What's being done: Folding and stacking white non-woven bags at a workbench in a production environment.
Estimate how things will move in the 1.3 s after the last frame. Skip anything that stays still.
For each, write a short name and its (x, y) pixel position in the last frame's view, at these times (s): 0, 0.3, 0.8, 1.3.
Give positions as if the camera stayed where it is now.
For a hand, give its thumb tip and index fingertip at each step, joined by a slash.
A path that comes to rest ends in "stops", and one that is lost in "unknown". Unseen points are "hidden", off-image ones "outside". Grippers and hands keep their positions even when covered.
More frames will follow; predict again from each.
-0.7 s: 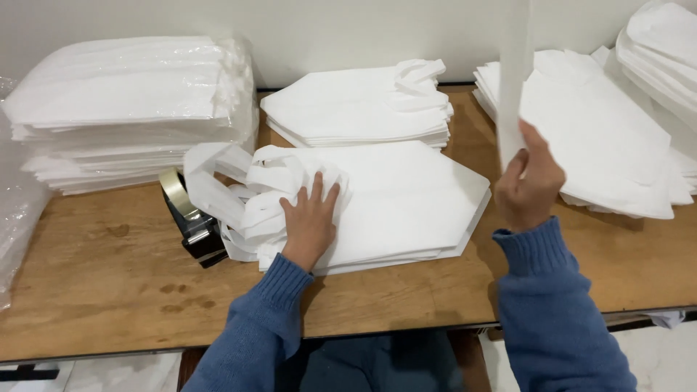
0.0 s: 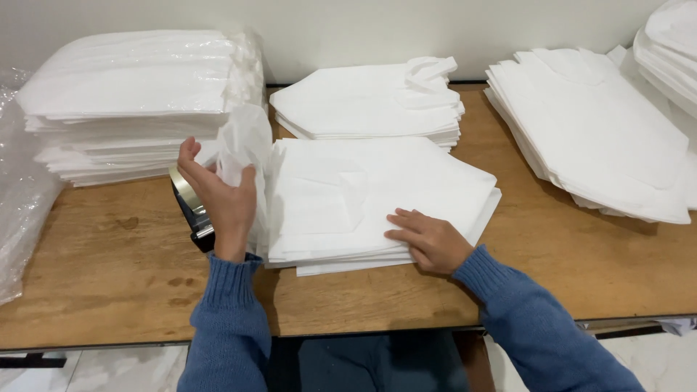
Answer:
left hand: (251, 170)/(194, 137) (371, 225)/(373, 214) (281, 175)/(260, 179) (324, 191)/(277, 184)
right hand: (411, 239)/(387, 234) (410, 249)/(387, 236) (444, 170)/(472, 156) (455, 197)/(470, 183)

